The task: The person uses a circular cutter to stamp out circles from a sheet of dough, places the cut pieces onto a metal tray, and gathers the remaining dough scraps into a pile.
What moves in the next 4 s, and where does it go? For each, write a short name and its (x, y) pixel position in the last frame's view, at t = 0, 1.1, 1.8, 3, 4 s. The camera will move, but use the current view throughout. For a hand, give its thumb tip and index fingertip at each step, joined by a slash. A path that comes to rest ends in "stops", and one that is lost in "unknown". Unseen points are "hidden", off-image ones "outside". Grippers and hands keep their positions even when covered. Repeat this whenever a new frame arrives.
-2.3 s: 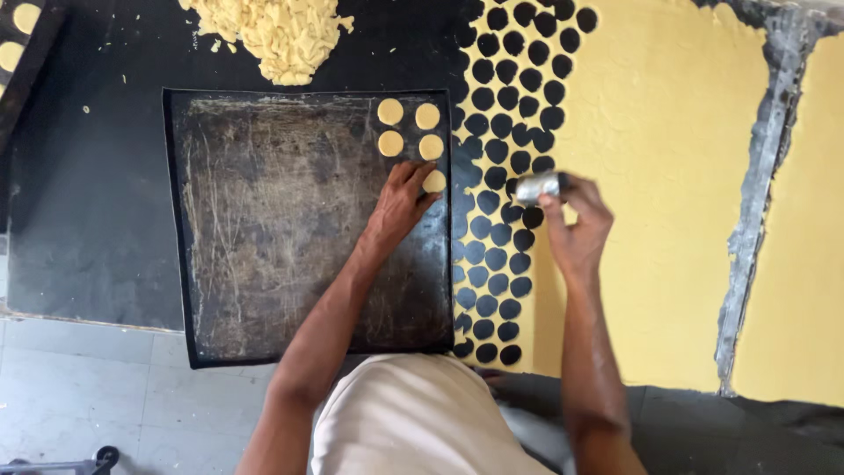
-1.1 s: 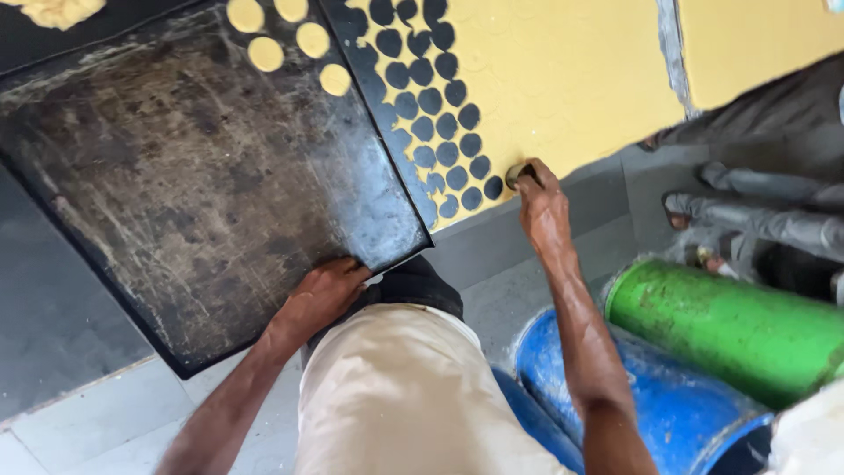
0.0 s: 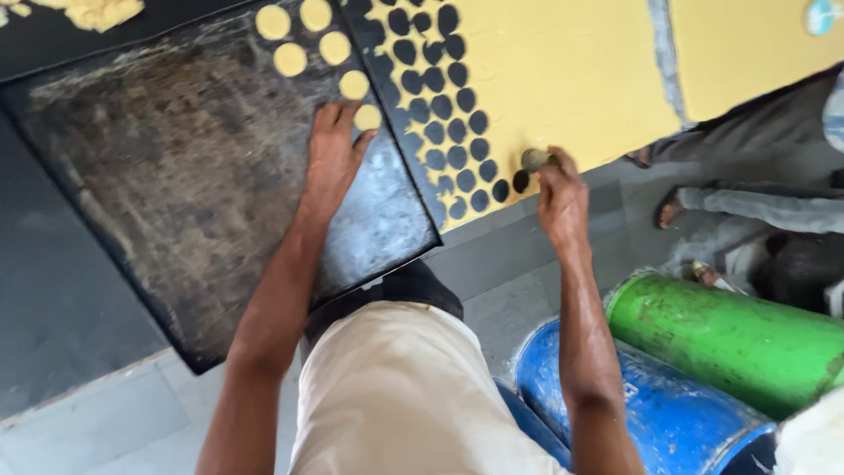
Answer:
metal circular cutter: (535, 161) (474, 120) (499, 154) (483, 141) (515, 236)
yellow dough disc: (368, 117) (349, 127) stops
left hand: (374, 138)/(360, 105) (361, 187)/(358, 152) (356, 189)/(346, 164) (354, 226)/(345, 200) (423, 235)/(432, 203)
right hand: (547, 176)/(540, 170) (477, 132)/(481, 124) (496, 156)/(510, 144) (478, 144)/(492, 130) (515, 237)/(523, 232)

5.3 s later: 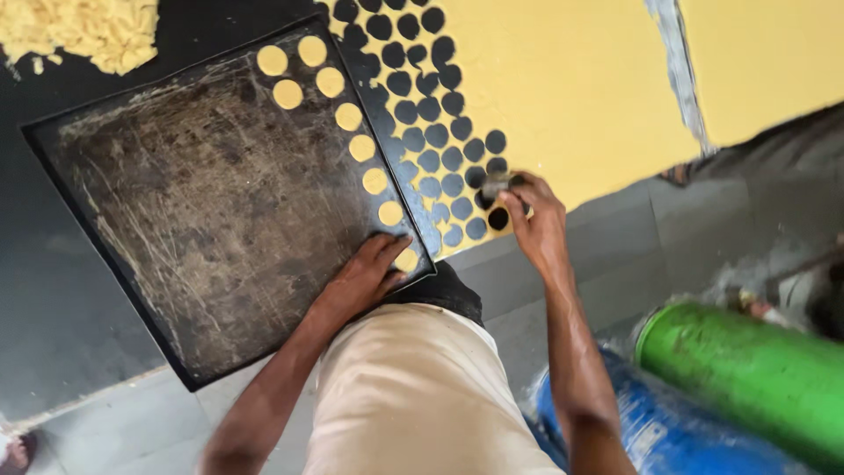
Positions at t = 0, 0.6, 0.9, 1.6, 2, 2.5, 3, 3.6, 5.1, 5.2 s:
metal circular cutter: (497, 190) (472, 126) (414, 126) (480, 109) (460, 95) (324, 134) (467, 72) (360, 161) (337, 218) (381, 166)
yellow dough disc: (406, 260) (372, 266) stops
yellow dough disc: hidden hidden hidden (281, 129) (254, 133) stops
yellow dough disc: hidden hidden hidden hidden hidden (303, 158) (279, 169) (270, 172) stops
left hand: (402, 277)/(404, 243) (347, 315)/(361, 294) (282, 201)/(283, 181) (295, 143)/(269, 110) (259, 163)/(246, 144) (300, 166)/(294, 139) (289, 183)/(266, 158) (288, 216)/(283, 192) (322, 251)/(318, 220) (331, 255)/(321, 226)
right hand: (505, 193)/(509, 190) (477, 132)/(474, 127) (409, 138)/(426, 116) (491, 114)/(484, 112) (462, 98)/(463, 89) (323, 134)/(337, 126) (478, 82)/(468, 82) (359, 185)/(373, 163) (335, 224)/(349, 210) (385, 163)/(395, 159)

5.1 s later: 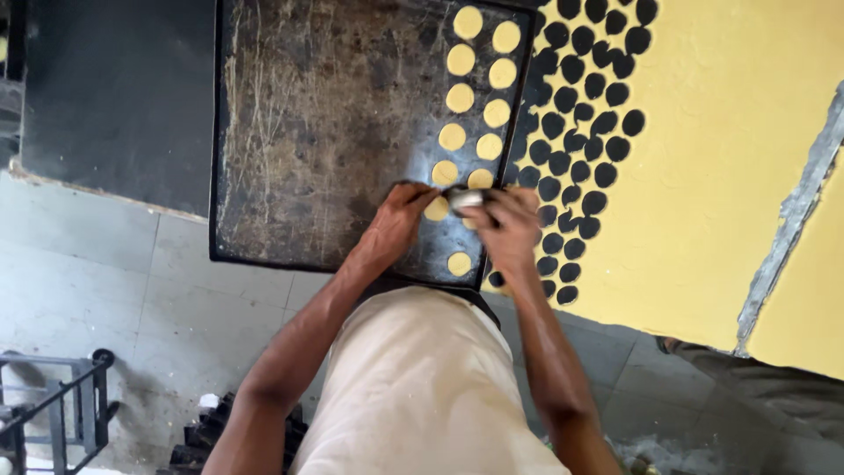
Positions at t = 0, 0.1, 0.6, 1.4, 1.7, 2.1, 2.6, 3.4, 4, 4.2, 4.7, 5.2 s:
metal circular cutter: (467, 199) (532, 182) (642, 87) (497, 232) (588, 214) (563, 174) (625, 81) (497, 21) (642, 63) (648, 60) (430, 54) (655, 17)
yellow dough disc: (437, 207) (433, 203) (419, 198) stops
yellow dough disc: hidden hidden hidden hidden hidden hidden hidden (420, 5) (423, 32) (413, 17) stops
left hand: (417, 214)/(436, 188) (422, 222)/(435, 194) (407, 209)/(411, 183) (407, 256)/(425, 229) (421, 267)/(439, 235) (432, 272)/(448, 244) (386, 222)/(391, 196) (411, 35)/outside (419, 34)/(424, 10) (403, 44)/(411, 26) (386, 70)/(388, 32) (407, 65)/(401, 33)
right hand: (465, 204)/(480, 199) (540, 183)/(547, 184) (651, 98)/(642, 93) (490, 234)/(498, 232) (595, 216)/(598, 217) (566, 180)/(571, 174) (627, 81)/(622, 75) (491, 38)/(504, 52) (653, 60)/(646, 66) (656, 54)/(666, 49) (430, 51)/(446, 46) (666, 40)/(658, 36)

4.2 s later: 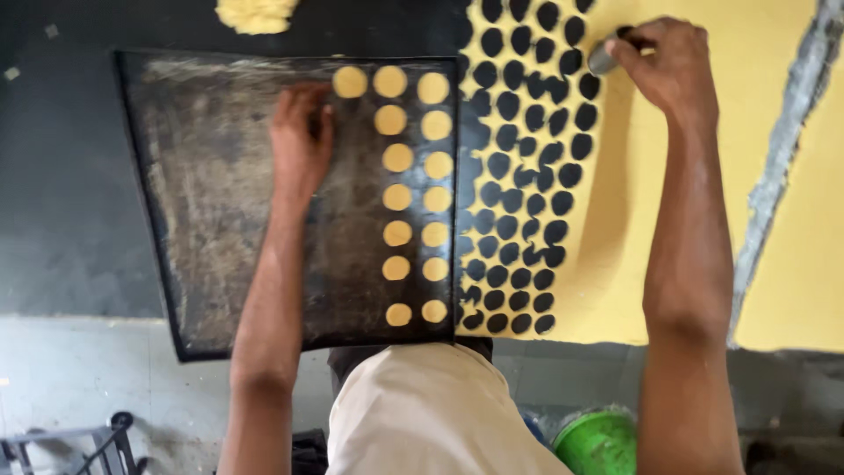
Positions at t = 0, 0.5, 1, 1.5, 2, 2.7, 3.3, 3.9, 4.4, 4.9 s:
metal circular cutter: (607, 55) (352, 127) (607, 4) (518, 77) (437, 128) outside (343, 171) outside outside (358, 191)
yellow dough disc: hidden (322, 133) (332, 115) (335, 96) stops
yellow dough disc: hidden hidden hidden hidden (328, 161) (341, 132) stops
yellow dough disc: hidden hidden hidden hidden hidden hidden (332, 182) (346, 169) stops
left hand: (326, 106)/(328, 86) (315, 138)/(305, 101) (336, 127)/(320, 97) (312, 139)/(312, 116) (341, 178)/(329, 144) (318, 187)/(308, 161) (323, 199)/(324, 170) (314, 200)/(305, 180) (307, 219)/(303, 198) (318, 224)/(311, 193)
right hand: (614, 48)/(625, 38) (350, 126)/(367, 113) (623, 27)/(614, 25) (509, 76)/(533, 72) (438, 137)/(453, 137) outside (345, 198)/(368, 182) outside outside (358, 190)/(360, 177)

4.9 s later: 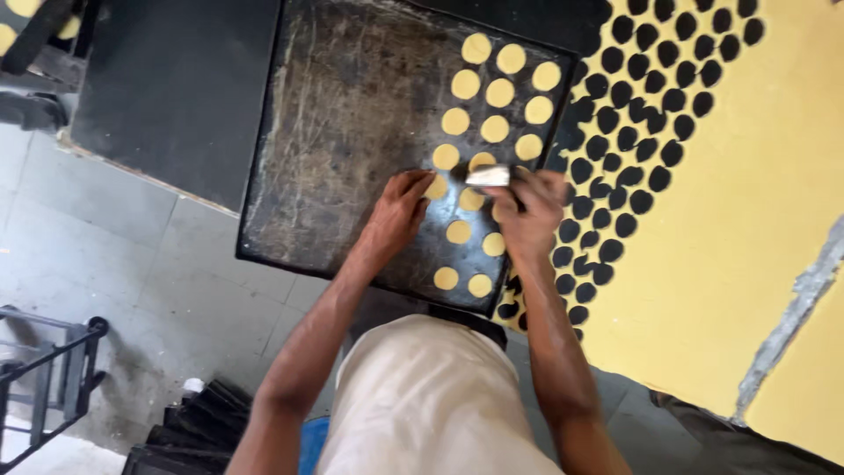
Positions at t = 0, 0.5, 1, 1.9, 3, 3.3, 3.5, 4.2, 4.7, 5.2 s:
metal circular cutter: (491, 177) (754, 99) (686, 142) (538, 235) (638, 329) (485, 276) (550, 278) (626, 277) (481, 263) (575, 271)
yellow dough disc: (435, 187) (475, 191) (481, 178) stops
yellow dough disc: hidden hidden hidden hidden hidden hidden (460, 263) (463, 239) (461, 255) (461, 255)
left hand: (423, 198)/(432, 168) (449, 216)/(446, 179) (428, 217)/(428, 198) (444, 234)/(457, 202) (438, 241)/(444, 225) (433, 252)/(457, 235) (441, 274)/(462, 248) (448, 268)/(463, 260) (398, 233)/(422, 216) (411, 247)/(427, 225)
right hand: (490, 176)/(498, 165) (766, 114)/(756, 103) (752, 61)/(751, 68) (532, 239)/(546, 239) (643, 325)/(652, 323) (476, 278)/(497, 276) (562, 278)/(563, 282) (627, 286)/(623, 280) (469, 277)/(494, 274) (580, 285)/(585, 281)

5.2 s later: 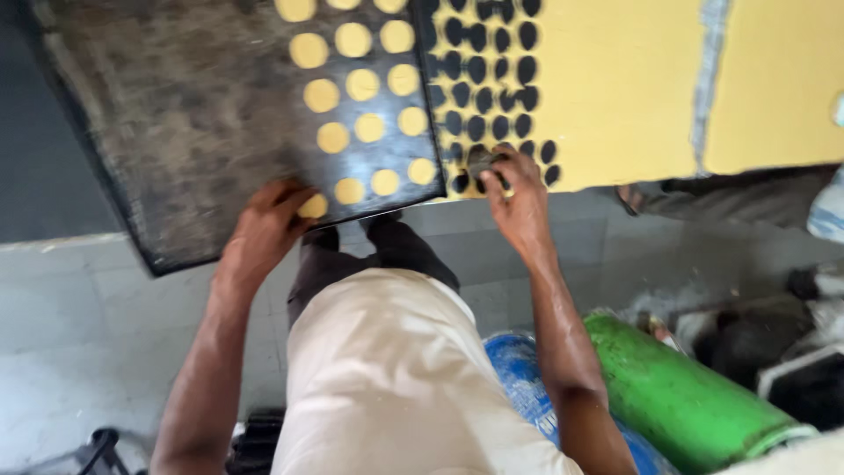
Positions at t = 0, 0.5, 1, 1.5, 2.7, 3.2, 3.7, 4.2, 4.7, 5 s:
metal circular cutter: (484, 162) (555, 128) (315, 183) (538, 133) (415, 140) (552, 102) (405, 124) (441, 103) (551, 69) (514, 75)
yellow dough disc: hidden hidden hidden (300, 171) (299, 194) stops
yellow dough disc: hidden hidden hidden hidden hidden hidden hidden (275, 129) (271, 104) (277, 109)
left hand: (311, 220)/(313, 189) (291, 201)/(285, 175) (264, 195)/(271, 159) (305, 190)/(296, 157) (301, 177)/(292, 138) (285, 159)/(275, 124) (242, 161)/(241, 136) (288, 145)/(266, 104) (281, 126)/(265, 92) (237, 133)/(228, 104)
right hand: (494, 173)/(497, 167) (554, 125)/(555, 119) (308, 192)/(329, 170) (541, 147)/(533, 146) (425, 142)/(432, 144) (570, 107)/(553, 111) (403, 134)/(427, 118) (451, 123)/(457, 122) (554, 74)/(548, 72) (501, 83)/(521, 77)

